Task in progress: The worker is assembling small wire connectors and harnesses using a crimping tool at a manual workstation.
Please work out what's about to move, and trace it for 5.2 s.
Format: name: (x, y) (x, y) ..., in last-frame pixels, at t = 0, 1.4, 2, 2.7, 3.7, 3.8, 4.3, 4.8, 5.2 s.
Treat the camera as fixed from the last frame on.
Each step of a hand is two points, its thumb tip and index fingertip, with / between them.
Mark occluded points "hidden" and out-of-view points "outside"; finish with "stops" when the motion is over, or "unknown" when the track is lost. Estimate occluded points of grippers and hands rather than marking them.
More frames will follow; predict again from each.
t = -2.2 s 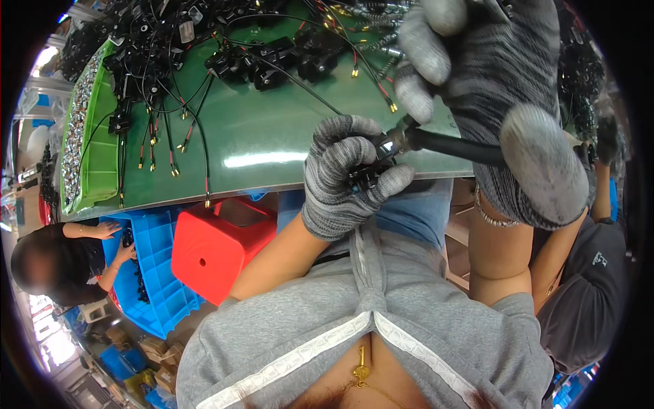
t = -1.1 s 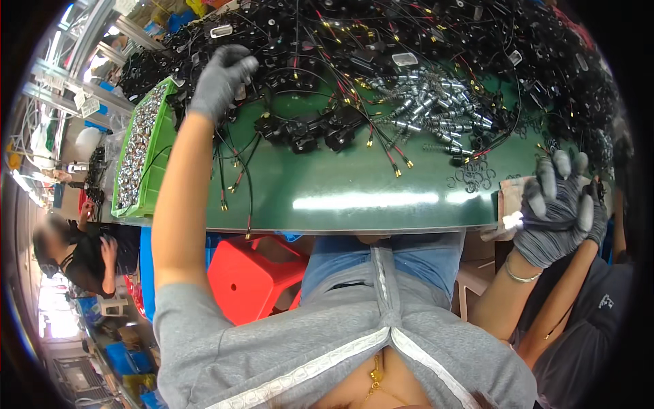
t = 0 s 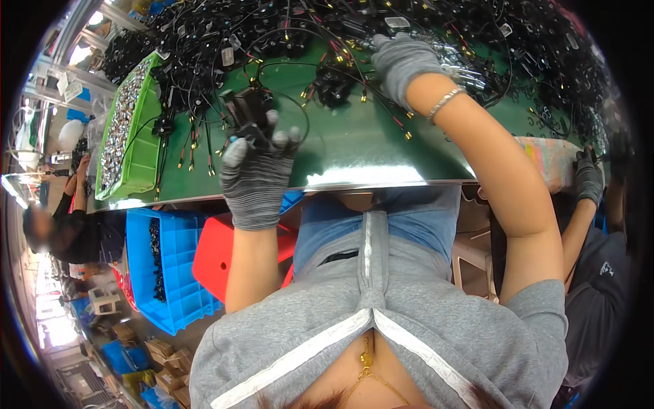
black-handled pliers: hidden hidden hidden hidden hidden hidden hidden (485, 129) (457, 119)
black wired switch housing: (251, 112) (323, 146) (355, 137) (356, 142) (349, 137) (350, 138) (350, 145) (361, 139) (358, 133)
metal pin with spring: hidden hidden hidden (384, 119) (354, 124) (355, 124) (350, 128) (355, 129) (352, 124)
small black cap: hidden hidden (471, 89) (450, 131) (415, 145) (413, 146) (396, 183) (447, 112) (447, 112)
left hand: (231, 146)/(249, 108) (345, 170)/(330, 112) (374, 156)/(360, 106) (376, 158)/(362, 114) (379, 157)/(351, 104) (381, 157)/(351, 107) (383, 162)/(360, 118) (381, 163)/(349, 109) (378, 163)/(338, 106)
right hand: (399, 80)/(387, 57) (444, 83)/(437, 71) (458, 98)/(455, 84) (402, 122)/(392, 104) (381, 136)/(371, 110) (382, 136)/(376, 117) (369, 166)/(358, 151) (523, 119)/(547, 83) (489, 109)/(510, 64)

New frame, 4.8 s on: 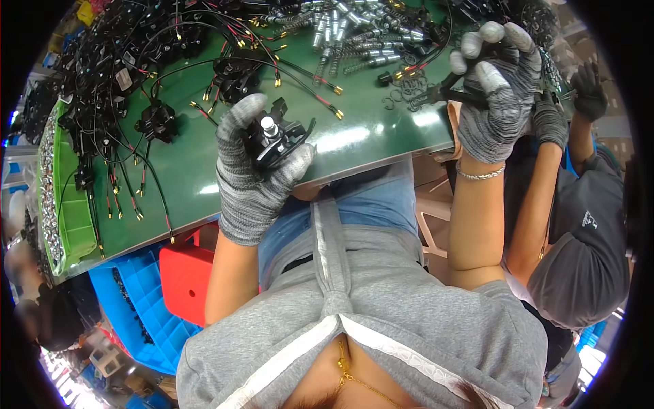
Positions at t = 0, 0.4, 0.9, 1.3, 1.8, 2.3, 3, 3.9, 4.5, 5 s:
black-handled pliers: (437, 93) (400, 88) (396, 83) (395, 88) (376, 107) (360, 114) (341, 121) (335, 123) (341, 96) (254, 119)
black wired switch housing: (278, 141) (271, 138) (293, 144) (291, 144) (292, 143) (297, 144) (289, 137) (283, 140) (287, 139) (294, 141)
metal pin with spring: (270, 127) (264, 123) hidden hidden hidden (297, 124) (293, 121) (284, 125) (287, 123) (294, 131)
left hand: (311, 159)/(256, 105) (308, 160)/(241, 107) (313, 161)/(284, 116) (314, 160)/(286, 119) (313, 158)/(282, 122) (319, 160)/(281, 104) (316, 159)/(261, 97) (317, 157)/(262, 100) (315, 155)/(268, 103) (320, 160)/(281, 108)
right hand: (487, 76)/(515, 31) (444, 70)/(465, 9) (426, 46)/outside (421, 46)/(442, 3) (417, 81)/(427, 16) (419, 65)/(403, 14) (392, 47)/outside (394, 63)/outside (426, 7)/outside unknown

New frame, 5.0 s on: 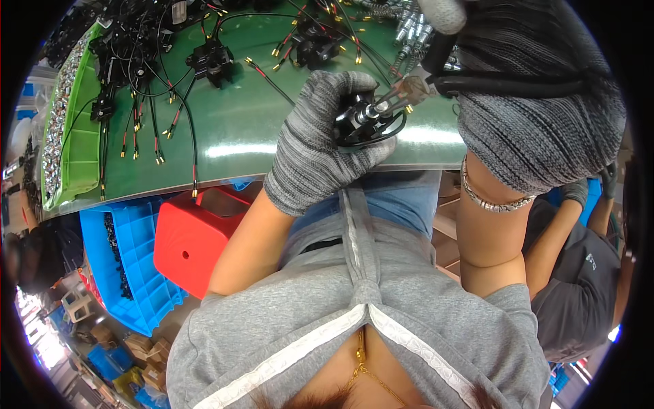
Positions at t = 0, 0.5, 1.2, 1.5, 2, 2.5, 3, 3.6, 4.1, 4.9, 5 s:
black-handled pliers: (417, 87) (375, 77) (373, 81) (369, 82) (368, 75) (374, 94) (371, 91) (366, 85) hidden hidden hidden
metal pin with spring: (366, 112) (371, 115) (366, 122) (366, 122) (370, 121) (377, 121) hidden hidden (380, 122) hidden hidden
small black cap: (454, 91) (454, 91) (454, 91) (454, 91) (454, 91) (454, 91) (454, 91) (454, 91) (454, 91) (380, 121) (378, 120)
left hand: (382, 147)/(360, 87) (387, 147)/(360, 91) (392, 150)/(372, 89) (394, 152)/(381, 89) (396, 150)/(377, 90) (394, 148)/(376, 86) (400, 147)/(377, 87) (393, 143)/(374, 79) (390, 153)/(369, 83) (397, 160)/(373, 89) (397, 161)/(370, 88)

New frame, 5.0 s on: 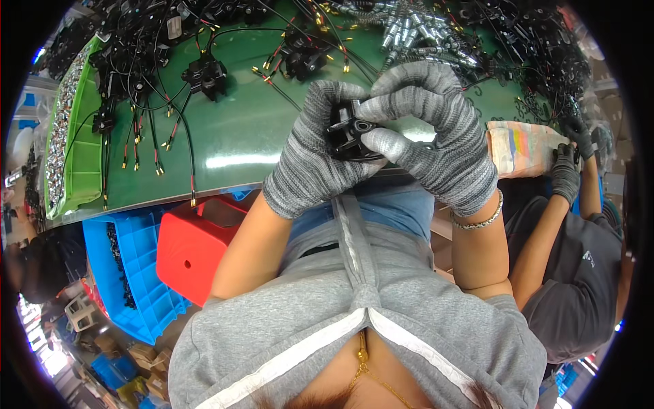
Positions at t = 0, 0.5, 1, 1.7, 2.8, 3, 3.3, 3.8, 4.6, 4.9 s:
black-handled pliers: hidden hidden (460, 113) (430, 125) (410, 113) (406, 111) (434, 110) (489, 119) hidden hidden
black wired switch housing: (350, 131) (354, 138) (366, 154) (366, 166) (357, 171) (353, 171) (358, 167) hidden hidden hidden
black wired switch housing: (205, 77) (205, 77) (205, 77) (205, 77) (205, 77) (205, 77) (205, 77) (205, 77) (205, 117) (219, 125)
small black cap: (363, 126) (367, 115) (380, 146) (380, 159) hidden hidden hidden hidden hidden hidden
left hand: (387, 165)/(358, 95) (385, 175)/(352, 99) (388, 179)/(376, 125) (387, 183)/(373, 138) (379, 191)/(366, 149) (377, 189)/(366, 148) (380, 188)/(367, 148) outside (227, 133)/(189, 89) (218, 143)/(176, 110)
right hand: (377, 137)/(372, 112) (382, 133)/(386, 112) (523, 105)/(535, 29) (567, 100)/(551, 16) (539, 61)/outside (508, 59)/outside (538, 113)/(524, 19) (552, 109)/(546, 72) (455, 73)/(452, 59) (456, 56)/(460, 39)

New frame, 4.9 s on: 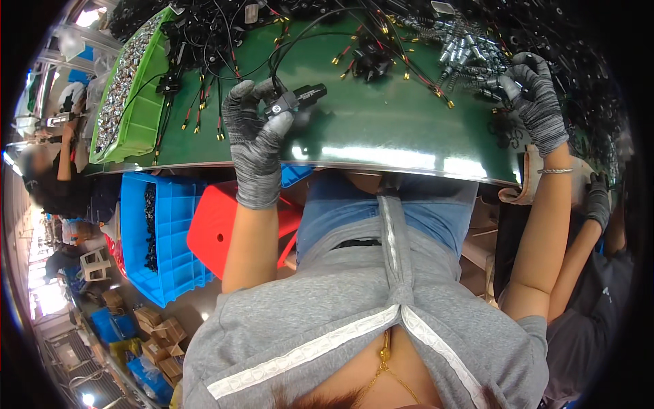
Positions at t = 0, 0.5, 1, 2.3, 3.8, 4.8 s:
black wired switch housing: (291, 102) (345, 117) (371, 119) (374, 115) (403, 134) (416, 129)
left hand: (289, 117)/(253, 82) (374, 134)/(348, 88) (388, 139)/(367, 96) (389, 135)/(354, 97) (410, 162)/(386, 101) (381, 120)/(388, 129)
right hand: (504, 80)/(509, 64) (492, 47)/(499, 37) (456, 62)/(468, 54) (450, 77)/(449, 59) (495, 118)/(498, 75) (544, 127)/(571, 94)

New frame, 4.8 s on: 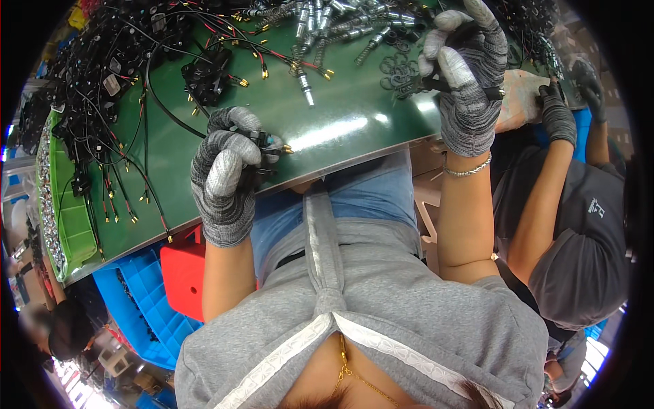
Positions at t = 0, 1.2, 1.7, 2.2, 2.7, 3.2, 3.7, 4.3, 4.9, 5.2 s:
black-handled pliers: (423, 85) (390, 110) (310, 97) (211, 147) (198, 140) (172, 154) hidden hidden (350, 95) (324, 120)
black wired switch housing: (261, 153) (256, 158) (264, 141) (269, 140) (270, 149) (269, 154) (265, 154) (259, 154) (271, 160) (277, 167)
small black cap: hidden hidden hidden hidden hidden hidden (391, 36) (274, 141) (279, 145) (290, 154)
left hand: (227, 158)/(248, 155) (253, 149)/(247, 117) (311, 163)/(263, 105) (311, 161)/(263, 103) (308, 169)/(262, 109) (309, 170)/(271, 116) (307, 175)/(271, 114) (308, 178)/(259, 105) (322, 194)/(268, 123) (330, 202)/(272, 140)
right hand: (448, 56)/(475, 0) (484, 93)/(410, 14) unknown

